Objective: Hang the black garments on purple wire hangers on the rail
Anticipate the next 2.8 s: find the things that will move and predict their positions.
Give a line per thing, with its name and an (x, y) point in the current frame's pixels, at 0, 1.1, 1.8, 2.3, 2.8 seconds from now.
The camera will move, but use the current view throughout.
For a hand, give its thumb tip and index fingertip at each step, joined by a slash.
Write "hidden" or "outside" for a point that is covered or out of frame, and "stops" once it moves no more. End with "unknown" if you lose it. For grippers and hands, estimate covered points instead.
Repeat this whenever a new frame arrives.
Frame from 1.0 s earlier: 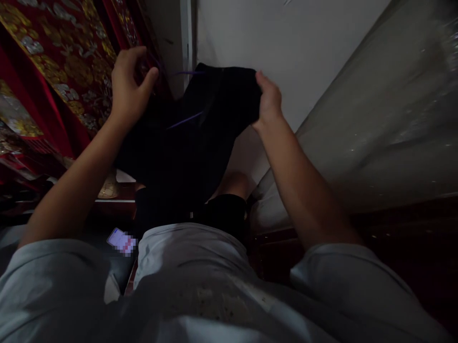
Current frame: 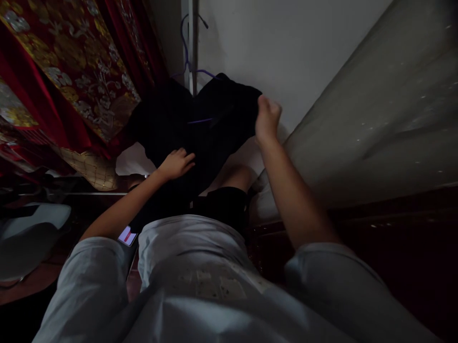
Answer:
black zip-up garment: (193, 136) (187, 135) (192, 135) (187, 125) (204, 136)
left hand: (193, 164)/(192, 158) (193, 171)/(188, 166) (193, 119)/(188, 106) (138, 73)/(139, 79) (156, 148)/(161, 157)
right hand: (255, 97)/(254, 107) (193, 162)/(192, 168) (197, 100)/(197, 113) (188, 126)/(189, 134) (197, 142)/(198, 151)

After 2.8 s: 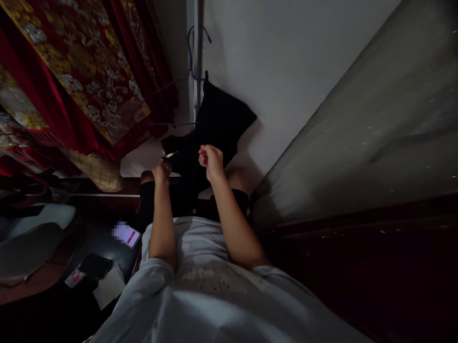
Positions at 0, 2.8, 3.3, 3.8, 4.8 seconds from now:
black zip-up garment: (208, 138) (199, 137) (215, 130) (204, 134) (160, 178)
purple wire hanger: (193, 81) (193, 82) (194, 74) (192, 74) (170, 98)
left hand: (160, 150)/(165, 159) (167, 107)/(169, 100) (169, 106)/(165, 99) (166, 94)/(165, 95) (183, 115)/(175, 108)

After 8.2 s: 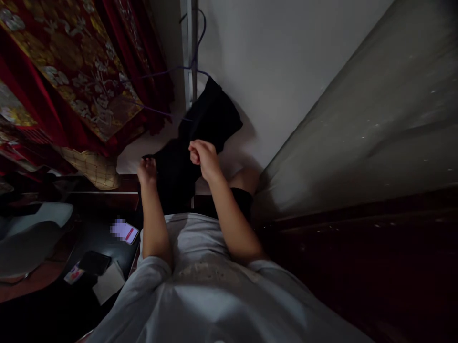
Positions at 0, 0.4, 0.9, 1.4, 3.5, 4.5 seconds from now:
black zip-up garment: (188, 148) (202, 168) (205, 162) (187, 154) (214, 114) (181, 122)
purple wire hanger: (190, 78) (190, 78) (190, 78) (190, 78) (212, 3) (142, 59)
left hand: (142, 144)/(147, 158) (189, 139)/(191, 143) (189, 162)/(185, 168) (145, 145)/(141, 152) (152, 27)/(177, 53) (141, 64)/(127, 23)
right hand: (189, 141)/(192, 150) (204, 146)/(200, 147) (207, 126)/(211, 126) (219, 114)/(223, 117) (281, 110)/(262, 89) (253, 50)/(241, 62)

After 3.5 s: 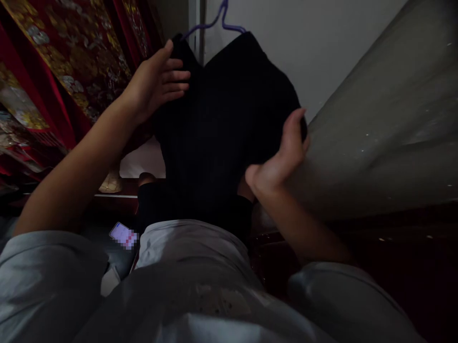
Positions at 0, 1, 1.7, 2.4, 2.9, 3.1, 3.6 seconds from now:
black zip-up garment: (218, 124) (187, 130) (199, 138) (194, 135) (192, 134) (191, 135) (187, 138)
purple wire hanger: (220, 26) (150, 69) (193, 90) stops
left hand: (164, 44)/(185, 67) (152, 76)/(142, 40) (191, 167)/(186, 169) (190, 176)/(183, 170) (192, 178)/(188, 175) (193, 178)/(191, 176) (191, 180)/(188, 184)
right hand: (283, 123)/(265, 102) (257, 66)/(245, 77) (248, 128)/(258, 120) (191, 174)/(192, 181) (195, 175)/(197, 180) (196, 176)/(197, 181) (207, 94)/(206, 108)

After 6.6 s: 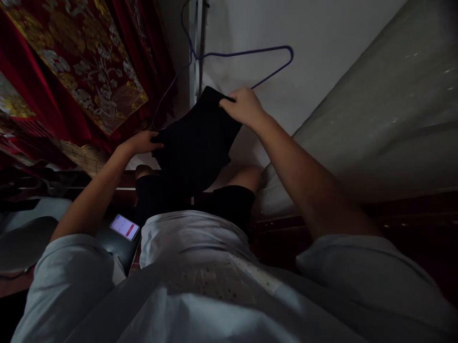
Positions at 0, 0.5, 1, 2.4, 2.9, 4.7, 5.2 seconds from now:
black zip-up garment: (195, 145) (194, 135) (198, 127) (208, 121) (208, 102) (192, 128) (193, 126)
purple wire hanger: (204, 65) (204, 65) (204, 65) (194, 54) (186, 24) (201, 61) (201, 61)
left hand: (156, 140)/(154, 134) (158, 104)/(168, 88) (149, 109)/(162, 101) (167, 89)/(161, 90) (167, 58)/(158, 39) (172, 155)/(168, 153) (178, 173)/(176, 170)
right hand: (222, 102)/(228, 105) (234, 96)/(236, 89) (244, 87)/(255, 73) (271, 88)/(243, 102) (285, 18)/(270, 24) (222, 121)/(226, 108) (201, 141)/(192, 159)

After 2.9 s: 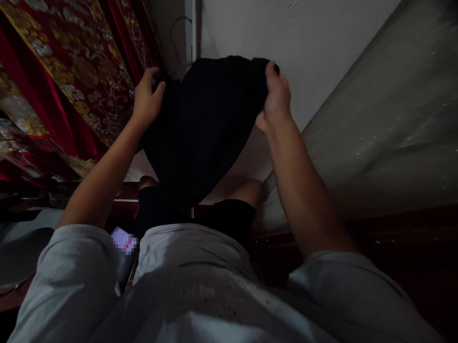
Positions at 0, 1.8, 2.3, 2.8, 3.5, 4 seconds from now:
black zip-up garment: (204, 124) (190, 145) (191, 143) (187, 144) (188, 139) (184, 139)
purple wire hanger: (182, 67) (197, 91) stops
left hand: (168, 88)/(161, 74) (171, 169)/(167, 167) (177, 186)/(175, 183) (168, 181)/(157, 174) (192, 180)/(193, 180) (185, 171)/(185, 171)
right hand: (264, 62)/(253, 65) (216, 140)/(220, 129) (198, 157)/(190, 173) (198, 172)/(198, 179) (192, 171)/(194, 182) (193, 96)/(195, 114)

